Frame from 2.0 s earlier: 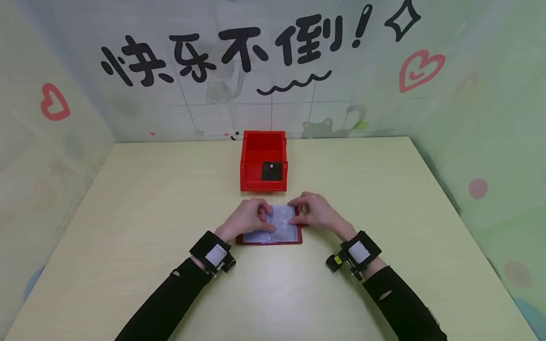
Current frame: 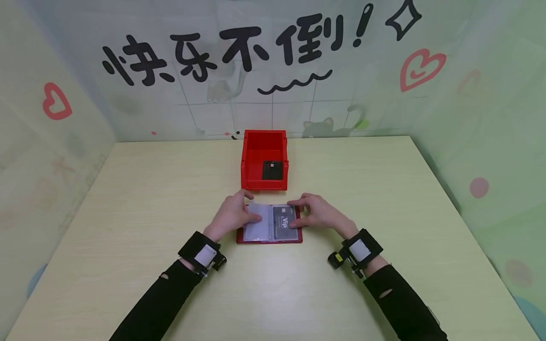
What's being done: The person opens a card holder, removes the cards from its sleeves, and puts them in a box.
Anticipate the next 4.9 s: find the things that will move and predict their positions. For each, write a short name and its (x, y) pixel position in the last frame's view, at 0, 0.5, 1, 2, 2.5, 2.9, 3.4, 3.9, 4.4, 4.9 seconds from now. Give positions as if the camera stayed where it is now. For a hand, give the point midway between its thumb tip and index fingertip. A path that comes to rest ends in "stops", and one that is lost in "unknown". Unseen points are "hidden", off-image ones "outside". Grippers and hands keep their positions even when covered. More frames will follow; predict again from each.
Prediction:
black VIP card: (285, 223) (285, 223) (285, 223) (285, 223) (285, 223) (285, 222) (283, 223) (278, 222) (267, 221) (259, 210)
left hand: (254, 206) (263, 210) (270, 210) (270, 210) (271, 209) (273, 208) (270, 208) (268, 210) (261, 209) (253, 197)

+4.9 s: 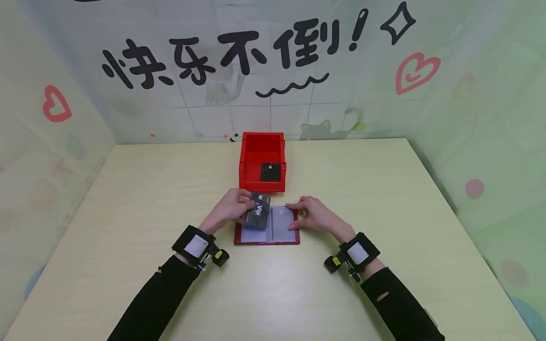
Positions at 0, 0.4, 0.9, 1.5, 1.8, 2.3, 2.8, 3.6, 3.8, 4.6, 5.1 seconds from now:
black VIP card: (257, 211) (261, 195) (265, 177) (267, 165) (271, 169) stops
left hand: (252, 199) (254, 186) (256, 169) (262, 162) (265, 169) (270, 175) (266, 175) (267, 221) (266, 220) (266, 212) (260, 213)

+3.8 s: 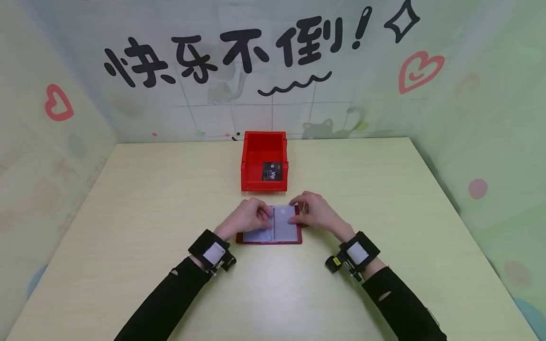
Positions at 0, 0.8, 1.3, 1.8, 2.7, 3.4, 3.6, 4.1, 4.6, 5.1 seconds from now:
left hand: (268, 220) (268, 211) (262, 213) (255, 215) (269, 209) (269, 210) (269, 210) (272, 210) stops

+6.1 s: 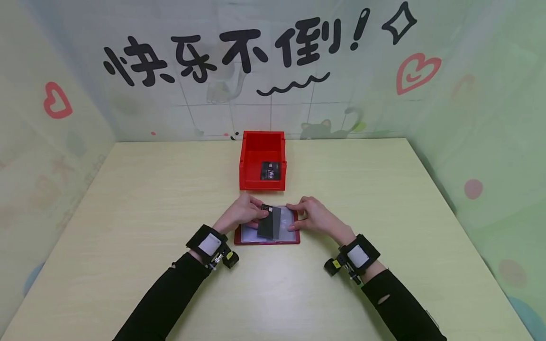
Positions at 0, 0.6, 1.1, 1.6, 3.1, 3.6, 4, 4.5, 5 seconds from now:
plain black chip card: (269, 223) (258, 217) (259, 195) (267, 169) (273, 172) stops
left hand: (263, 208) (254, 206) (251, 184) (256, 162) (271, 176) (269, 175) (266, 209) (270, 216) (269, 216)

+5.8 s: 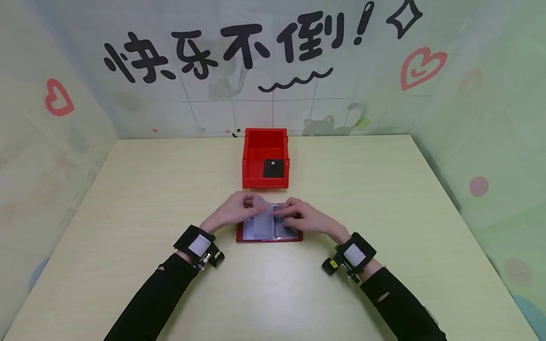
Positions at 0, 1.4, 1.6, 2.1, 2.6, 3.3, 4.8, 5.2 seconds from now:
black VIP card: (285, 224) (285, 224) (285, 224) (285, 224) (284, 222) (277, 222) (261, 193) (267, 173)
left hand: (263, 203) (270, 210) (270, 210) (272, 207) (272, 206) (268, 207) (256, 181) (261, 163)

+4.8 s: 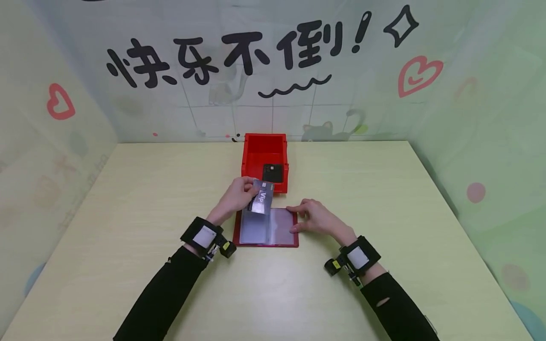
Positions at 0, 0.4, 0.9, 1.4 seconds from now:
black VIP card: (260, 197) (266, 177) (270, 167) (274, 171)
left hand: (255, 185) (260, 167) (266, 161) (268, 167)

